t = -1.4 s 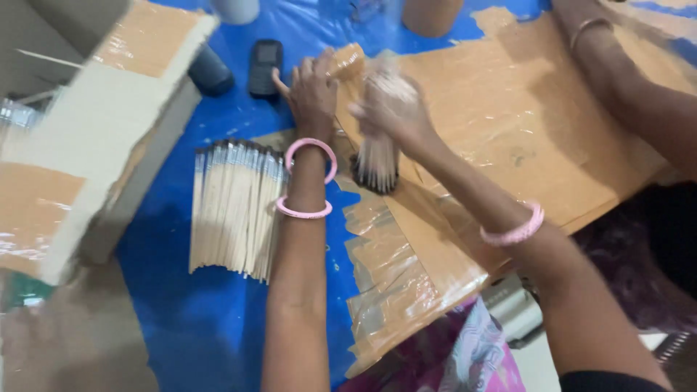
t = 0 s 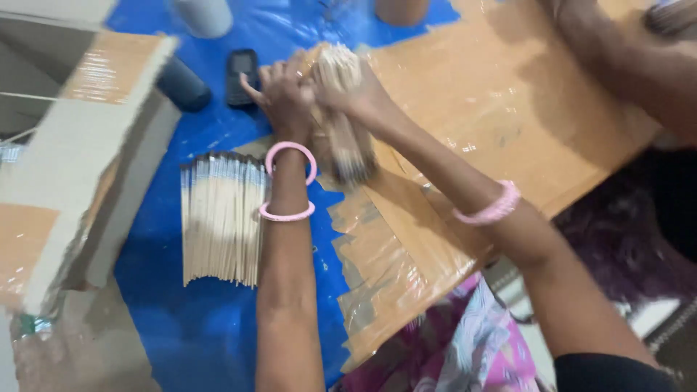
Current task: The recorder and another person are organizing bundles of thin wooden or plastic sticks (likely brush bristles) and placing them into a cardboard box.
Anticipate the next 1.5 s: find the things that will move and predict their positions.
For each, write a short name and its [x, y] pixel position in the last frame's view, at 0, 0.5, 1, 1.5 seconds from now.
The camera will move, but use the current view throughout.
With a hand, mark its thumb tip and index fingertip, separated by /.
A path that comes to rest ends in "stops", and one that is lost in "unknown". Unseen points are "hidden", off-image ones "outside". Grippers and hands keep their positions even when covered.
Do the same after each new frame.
bundle of wooden-handled paintbrushes: [344, 115] [496, 243] [477, 66] [472, 80]
left hand: [309, 75]/[301, 51] [306, 75]/[293, 39] [320, 69]/[305, 33] [270, 82]/[275, 91]
right hand: [332, 96]/[331, 82] [478, 242]/[481, 229] [412, 92]/[416, 51] [415, 100]/[402, 85]

